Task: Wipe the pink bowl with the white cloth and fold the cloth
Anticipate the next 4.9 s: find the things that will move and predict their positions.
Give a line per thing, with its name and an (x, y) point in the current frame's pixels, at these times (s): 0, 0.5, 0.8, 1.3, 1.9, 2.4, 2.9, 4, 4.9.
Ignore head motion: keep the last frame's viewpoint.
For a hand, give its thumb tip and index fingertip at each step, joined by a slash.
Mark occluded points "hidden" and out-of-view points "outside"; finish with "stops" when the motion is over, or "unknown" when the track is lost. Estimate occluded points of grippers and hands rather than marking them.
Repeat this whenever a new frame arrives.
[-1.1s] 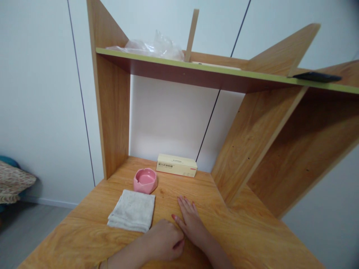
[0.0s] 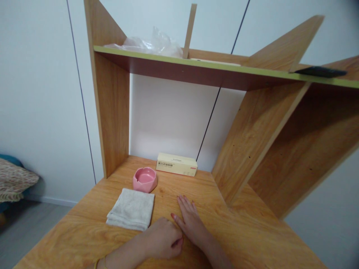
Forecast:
pink bowl: (145, 179) (145, 179) (145, 179) (145, 179) (147, 180) (146, 180) (158, 184) (172, 204) (176, 210)
white cloth: (132, 209) (132, 209) (132, 209) (132, 209) (136, 211) (184, 201) (202, 193) (201, 219) (201, 201)
left hand: (178, 243)/(174, 247) (178, 243)/(175, 246) (178, 242)/(175, 247) (177, 245)/(174, 250) (139, 174)/(139, 178) (143, 177)/(139, 177) (153, 184)/(153, 181) (174, 218)/(173, 188) (176, 220)/(177, 191)

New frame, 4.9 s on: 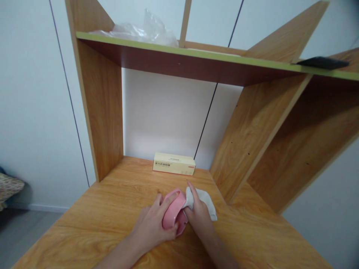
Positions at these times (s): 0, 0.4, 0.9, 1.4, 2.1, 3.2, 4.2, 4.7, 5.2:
pink bowl: (175, 213) (170, 200) (171, 205) (174, 208) (173, 209) (173, 209) (171, 204) (172, 209) (174, 211)
white cloth: (201, 202) (197, 207) (199, 206) (203, 200) (196, 199) stops
left hand: (175, 225)/(175, 193) (174, 218)/(162, 184) (170, 220)/(167, 186) (171, 221)/(167, 187) (168, 223)/(168, 187) (171, 224)/(170, 188) (173, 219)/(164, 189) (173, 221)/(165, 193) (172, 224)/(168, 193)
right hand: (187, 204)/(189, 182) (182, 198)/(189, 184) (182, 202)/(190, 185) (187, 204)/(192, 181) (184, 207)/(183, 192) (187, 208)/(184, 192) unknown

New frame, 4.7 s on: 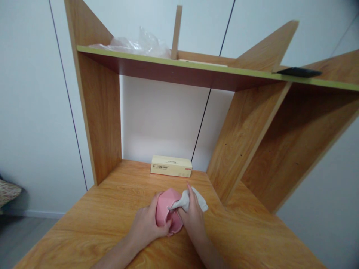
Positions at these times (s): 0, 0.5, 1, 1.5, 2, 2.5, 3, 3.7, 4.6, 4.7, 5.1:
white cloth: (188, 200) (191, 200) (188, 199) (186, 198) (185, 201) (185, 202) (187, 203) (186, 203) (183, 204) (183, 202) (185, 201)
left hand: (169, 222)/(162, 195) (168, 225)/(164, 195) (167, 224)/(163, 195) (168, 225)/(165, 196) (173, 229)/(167, 196) (174, 230)/(169, 196) (172, 227)/(160, 189) (167, 223)/(164, 193) (167, 218)/(164, 191) (170, 222)/(167, 191) (171, 224)/(164, 189)
right hand: (181, 206)/(185, 185) (183, 209)/(181, 188) (182, 205)/(183, 188) (181, 210)/(180, 194) (184, 207)/(184, 187) (185, 208)/(184, 188) (182, 203)/(186, 187) (182, 206)/(185, 192) (182, 207)/(183, 192) (181, 206)/(183, 188) (184, 207)/(185, 187)

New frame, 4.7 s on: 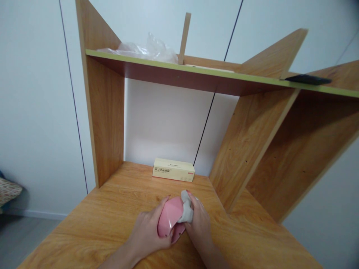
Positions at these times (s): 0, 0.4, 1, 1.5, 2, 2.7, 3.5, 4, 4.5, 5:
pink bowl: (171, 219) (171, 214) (171, 217) (171, 221) (171, 212) (173, 217) (154, 196) (158, 196) (172, 198) (204, 201)
white cloth: (187, 208) (189, 208) (188, 207) (188, 208) (185, 215) (189, 207) (186, 221) (172, 235) stops
left hand: (173, 229)/(170, 196) (175, 231)/(167, 194) (168, 233)/(166, 199) (171, 233)/(170, 201) (174, 228)/(159, 192) (173, 232)/(171, 199) (150, 194)/(150, 197) (153, 197)/(150, 189) (163, 207)/(160, 189) (162, 204)/(165, 201)
right hand: (185, 213)/(187, 194) (187, 214)/(188, 192) (184, 209)/(190, 192) (185, 218)/(183, 195) (186, 208)/(186, 193) (184, 213)/(185, 195) (188, 208)/(186, 210) (173, 196)/(175, 185) (185, 192)/(178, 188) (213, 203)/(207, 204)

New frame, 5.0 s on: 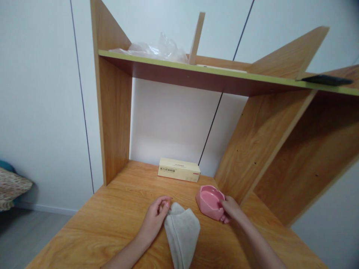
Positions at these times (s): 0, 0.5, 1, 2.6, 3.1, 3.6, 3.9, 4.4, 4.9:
white cloth: (182, 232) (182, 232) (182, 236) (194, 216) (210, 239) (222, 256) (215, 251) (187, 250) (200, 253)
left hand: (170, 203)/(172, 201) (171, 205)/(173, 206) (167, 202)/(169, 213) (163, 202)/(164, 193) (168, 216)/(176, 216) outside (189, 266)/(203, 259) (168, 224)/(174, 225) (171, 229)/(179, 227)
right hand: (220, 204)/(213, 205) (221, 202)/(217, 205) (193, 208)/(190, 208) (229, 195)/(227, 198) unknown

